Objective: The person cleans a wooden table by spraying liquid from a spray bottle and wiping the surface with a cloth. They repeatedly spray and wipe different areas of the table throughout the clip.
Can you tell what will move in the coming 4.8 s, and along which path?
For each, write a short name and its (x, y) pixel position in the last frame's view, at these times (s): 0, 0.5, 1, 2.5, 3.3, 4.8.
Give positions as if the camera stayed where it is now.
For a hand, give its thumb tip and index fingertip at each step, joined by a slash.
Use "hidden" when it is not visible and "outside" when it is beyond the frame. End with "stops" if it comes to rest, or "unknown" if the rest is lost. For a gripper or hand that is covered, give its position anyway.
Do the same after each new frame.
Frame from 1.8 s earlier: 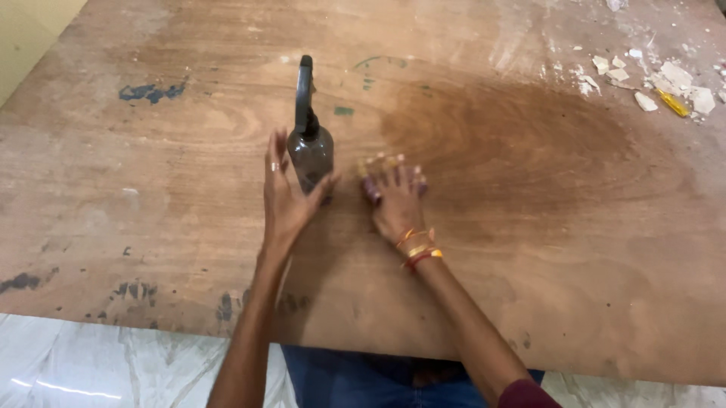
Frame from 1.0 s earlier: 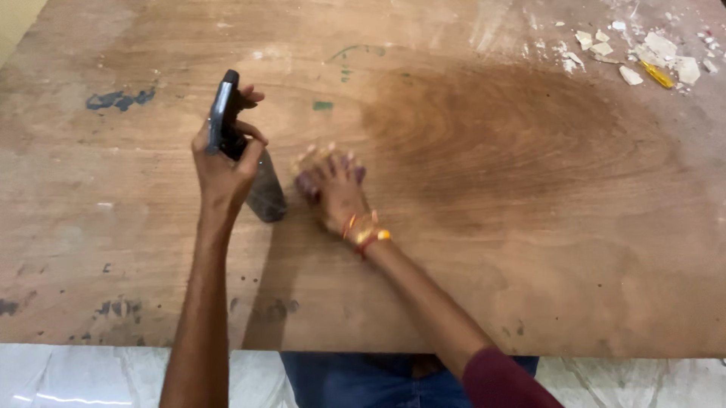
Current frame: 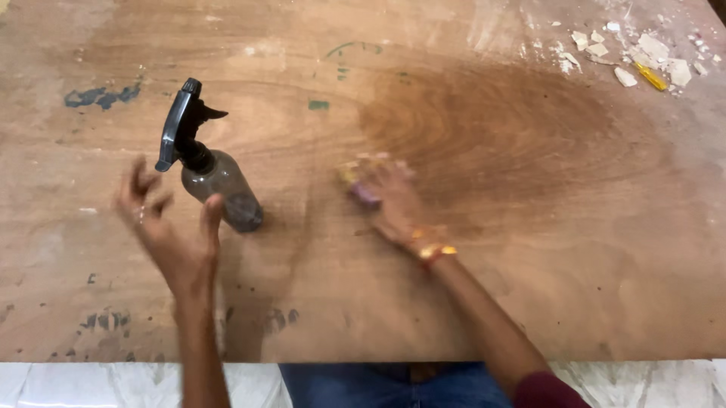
tan and purple cloth: (374, 181) (311, 151) (482, 133) (382, 171) (405, 190) (505, 213)
left hand: (221, 196)/(141, 172) (338, 224)/(321, 199) (343, 202)/(331, 169) (340, 199)/(330, 168) (345, 199)/(342, 168) (350, 200)/(342, 168)
right hand: (374, 209)/(357, 168) (307, 176)/(291, 148) (466, 145)/(472, 113) (377, 195)/(363, 158) (397, 218)/(391, 168) (479, 237)/(501, 195)

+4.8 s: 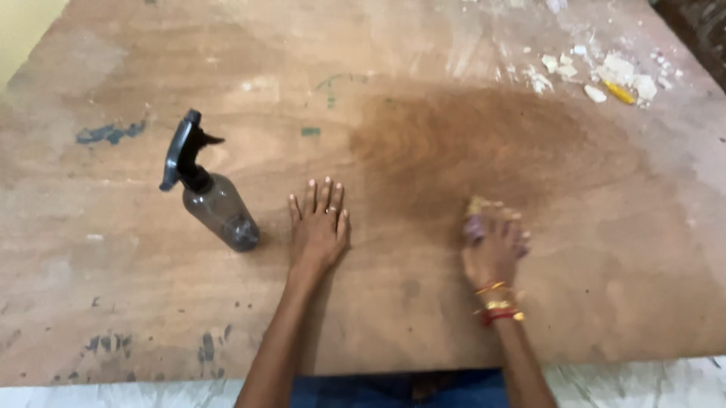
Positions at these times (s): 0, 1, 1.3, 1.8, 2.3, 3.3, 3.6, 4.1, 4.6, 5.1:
tan and purple cloth: (493, 224) (411, 216) (424, 224) (414, 231) (533, 235) (495, 164) (352, 156) (469, 153) (366, 178) (482, 183)
left hand: (346, 215)/(338, 185) (340, 216)/(333, 187) (341, 218)/(334, 189) (342, 217)/(335, 188) (341, 216)/(335, 186) (339, 212)/(330, 183) stops
right hand: (470, 248)/(489, 207) (392, 249)/(406, 203) (412, 252)/(411, 210) (395, 254)/(401, 221) (508, 257)/(538, 213) (469, 170)/(491, 139) (335, 174)/(337, 151) (457, 163)/(466, 140) (348, 197)/(347, 167) (457, 200)/(468, 162)

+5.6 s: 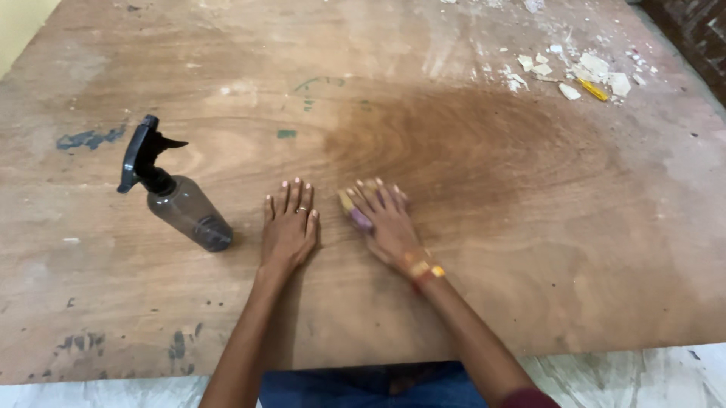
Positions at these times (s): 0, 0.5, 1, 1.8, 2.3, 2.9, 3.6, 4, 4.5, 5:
tan and purple cloth: (371, 205) (449, 160) (458, 216) (472, 216) (473, 157) (518, 164) (458, 206) (390, 168) (449, 187) (340, 182)
right hand: (371, 231)/(356, 192) (430, 177)/(444, 145) (447, 238)/(448, 210) (468, 238)/(461, 199) (454, 164)/(471, 141) (492, 162)/(506, 140) (447, 223)/(440, 188) (380, 191)/(372, 158) (430, 195)/(436, 166) (332, 206)/(320, 173)

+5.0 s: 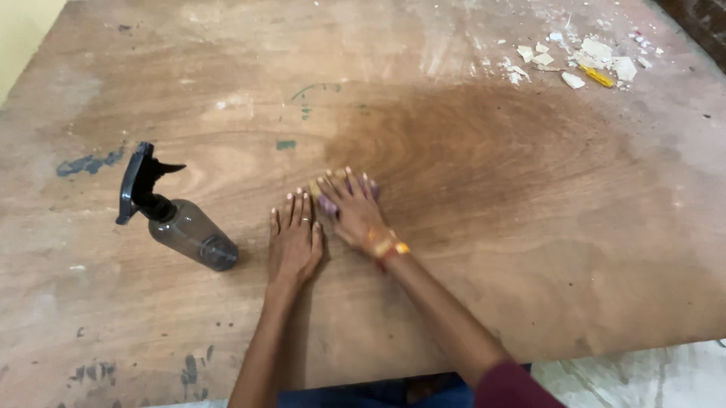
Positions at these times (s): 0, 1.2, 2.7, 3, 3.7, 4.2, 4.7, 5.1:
tan and purple cloth: (344, 193) (394, 161) (461, 182) (416, 185) (446, 158) (517, 152) (503, 191) (518, 131)
right hand: (337, 218)/(323, 185) (381, 178)/(371, 146) (443, 193)/(444, 163) (410, 203)/(395, 168) (432, 172)/(425, 144) (495, 154)/(501, 129) (503, 212)/(486, 176) (497, 130)/(507, 108)

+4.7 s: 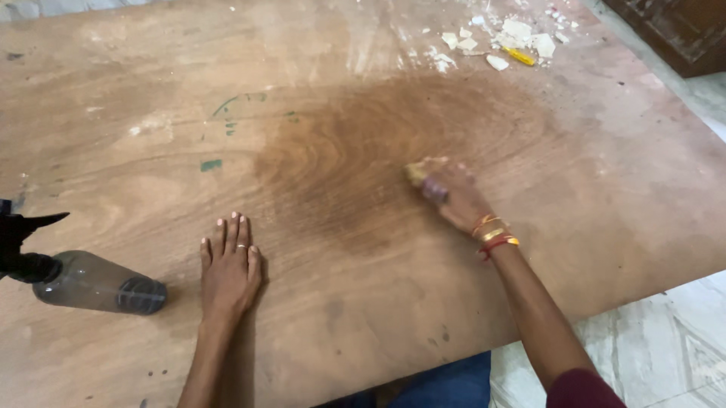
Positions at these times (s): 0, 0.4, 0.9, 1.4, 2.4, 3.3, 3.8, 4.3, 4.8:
gray spray bottle with black trigger: (66, 277) (66, 277) (66, 277) (66, 277) (264, 276) (261, 274) (170, 251) (123, 243) (109, 250)
tan and purple cloth: (438, 180) (448, 118) (373, 185) (371, 197) (399, 185) (411, 186) (428, 176) (467, 162) (455, 165)
left hand: (254, 249)/(242, 216) (255, 243)/(242, 210) (261, 240)/(247, 213) (136, 279)/(26, 333) (322, 259)/(314, 250) (323, 251)/(310, 250) (168, 200)/(179, 181) (135, 207)/(93, 179) (186, 242)/(27, 246)
right hand: (440, 201)/(419, 168) (428, 119)/(434, 96) (360, 200)/(356, 170) (372, 194)/(365, 185) (428, 168)/(406, 154) (438, 172)/(416, 155) (451, 163)/(430, 147) (490, 149)/(475, 132) (460, 151)/(451, 139)

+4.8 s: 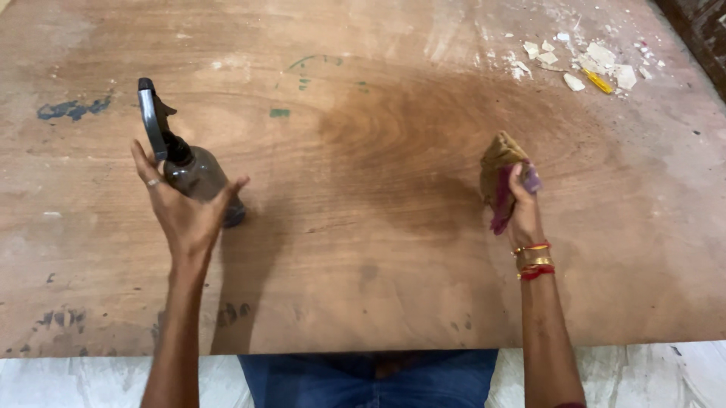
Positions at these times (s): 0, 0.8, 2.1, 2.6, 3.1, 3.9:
tan and purple cloth: (507, 179) (385, 225) (453, 177) (550, 185) (542, 211) (580, 183)
left hand: (250, 179)/(128, 142) (308, 214)/(295, 183) (310, 217)/(299, 185) stops
right hand: (517, 167)/(509, 154) (390, 252)/(366, 216) (437, 183)/(437, 150) (530, 186)/(551, 163) (542, 238)/(538, 195) (562, 197)/(570, 162)

